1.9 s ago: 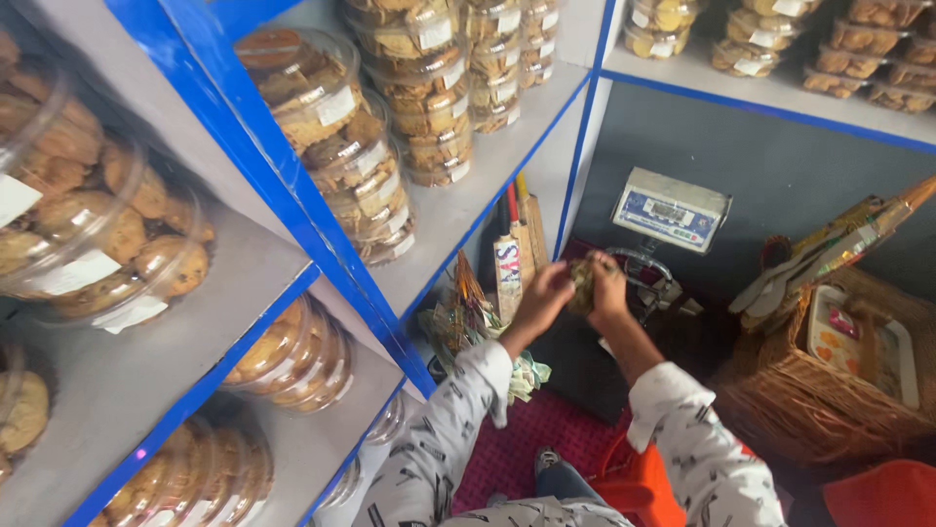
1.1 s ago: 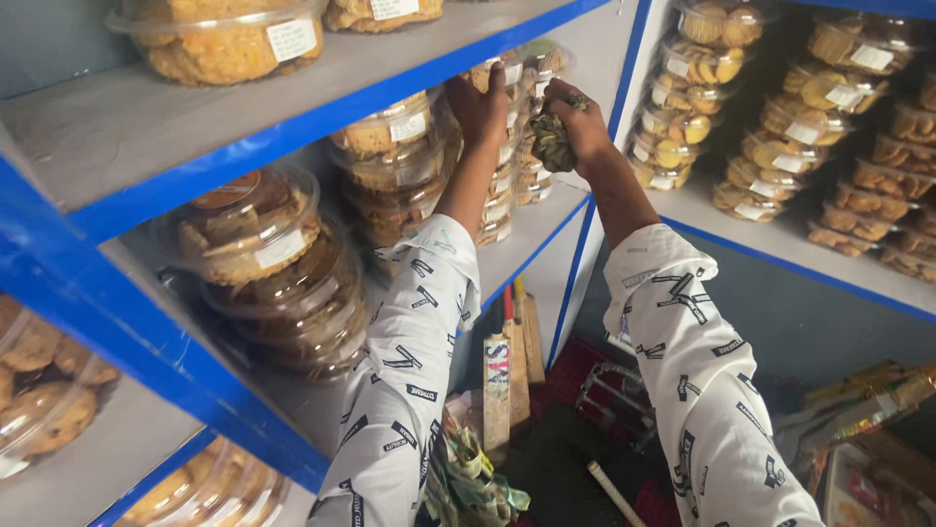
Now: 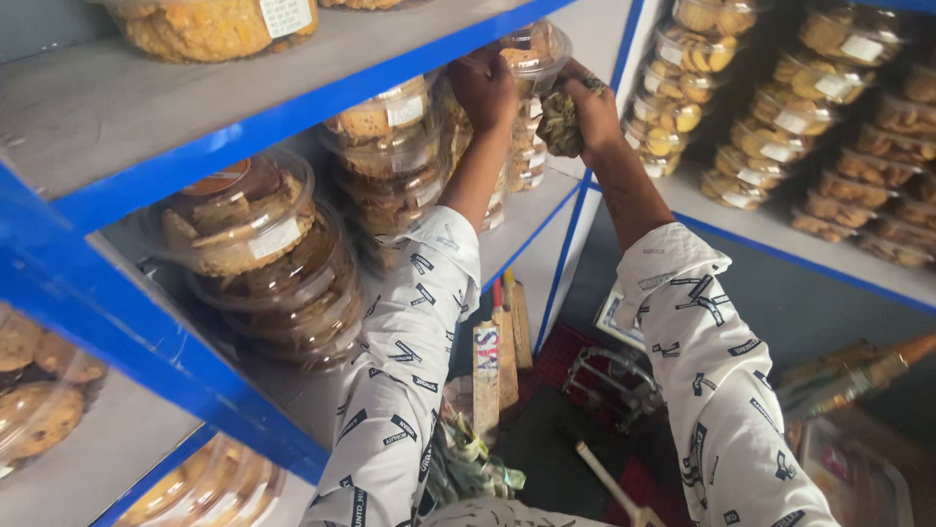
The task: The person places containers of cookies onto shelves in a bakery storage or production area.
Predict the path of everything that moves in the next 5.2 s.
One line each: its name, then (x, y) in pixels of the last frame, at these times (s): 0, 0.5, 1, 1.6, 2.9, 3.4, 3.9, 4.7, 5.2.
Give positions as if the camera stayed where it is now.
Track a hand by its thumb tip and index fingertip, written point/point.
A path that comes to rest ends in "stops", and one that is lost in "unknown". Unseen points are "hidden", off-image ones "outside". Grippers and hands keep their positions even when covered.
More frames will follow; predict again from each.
crumpled olive-green cloth: (560, 123) (668, 243) (778, 522) outside outside outside outside (569, 484) (569, 273)
round clear cookie container with orange label: (525, 53) (602, 176) (713, 405) outside outside outside stops
left hand: (492, 55)/(496, 44) (571, 177)/(563, 175) (658, 401)/(648, 355) outside/(691, 526) outside outside outside (480, 397)/(480, 388) (475, 191)/(457, 173)
right hand: (561, 87)/(548, 61) (684, 205)/(704, 211) (799, 478)/(765, 484) outside outside outside outside (565, 454)/(567, 449) (562, 242)/(563, 237)

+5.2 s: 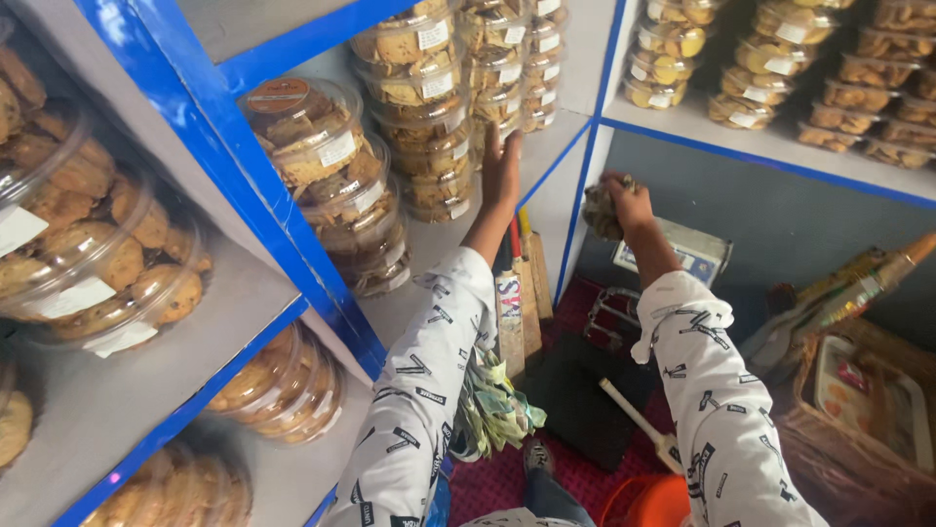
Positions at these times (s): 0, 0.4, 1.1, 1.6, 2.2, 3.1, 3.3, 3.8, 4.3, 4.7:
crumpled olive-green cloth: (603, 209) (573, 95) (537, 68) (554, 72) (633, 145) (811, 456) (821, 515) outside outside outside
round clear cookie container with orange label: (494, 21) (494, 21) (483, 20) (498, 22) (584, 86) (743, 372) (744, 428) (739, 517) outside outside
left hand: (513, 134)/(491, 122) (515, 42)/(475, 53) (473, 38)/(448, 37) (492, 42)/(463, 34) (570, 97)/(570, 92) (711, 378)/(681, 347) (716, 428)/(688, 397) (710, 520)/(684, 491) outside outside
right hand: (594, 180)/(594, 176) (564, 66)/(562, 50) (520, 32)/(521, 30) (540, 34)/(536, 26) (632, 106)/(620, 101) (830, 416)/(791, 421) (831, 471)/(797, 478) outside outside outside

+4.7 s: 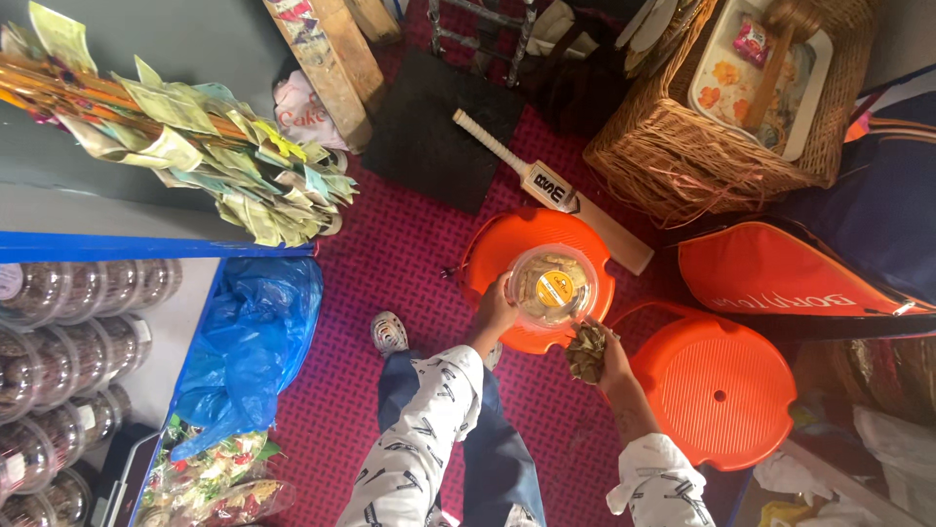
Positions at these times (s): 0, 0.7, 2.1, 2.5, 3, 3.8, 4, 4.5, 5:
crumpled olive-green cloth: (586, 353) (570, 418) (366, 45) outside hidden hidden hidden hidden outside
left hand: (515, 300)/(512, 269) (505, 324)/(495, 301) outside unknown
right hand: (591, 324)/(578, 320) (568, 381)/(560, 395) (346, 49)/outside outside unknown

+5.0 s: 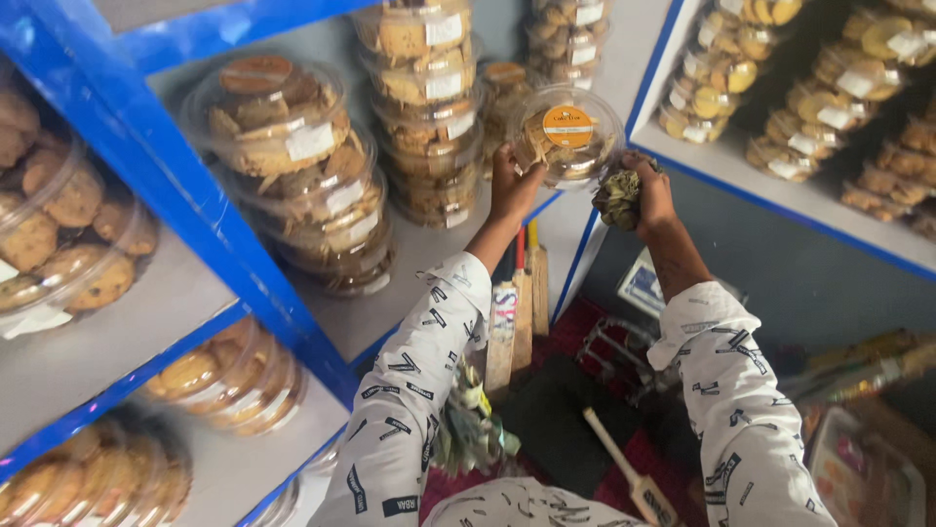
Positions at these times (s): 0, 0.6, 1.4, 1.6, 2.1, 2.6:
crumpled olive-green cloth: (619, 198) (596, 355) outside outside outside outside
round clear cookie container with orange label: (565, 136) (526, 288) (639, 452) (676, 509) outside outside
left hand: (544, 161)/(513, 140) (510, 291)/(486, 260) (588, 445)/(575, 409) (614, 496)/(601, 457) outside outside
right hand: (625, 158)/(621, 154) (596, 321)/(589, 298) (704, 490)/(684, 485) outside outside outside

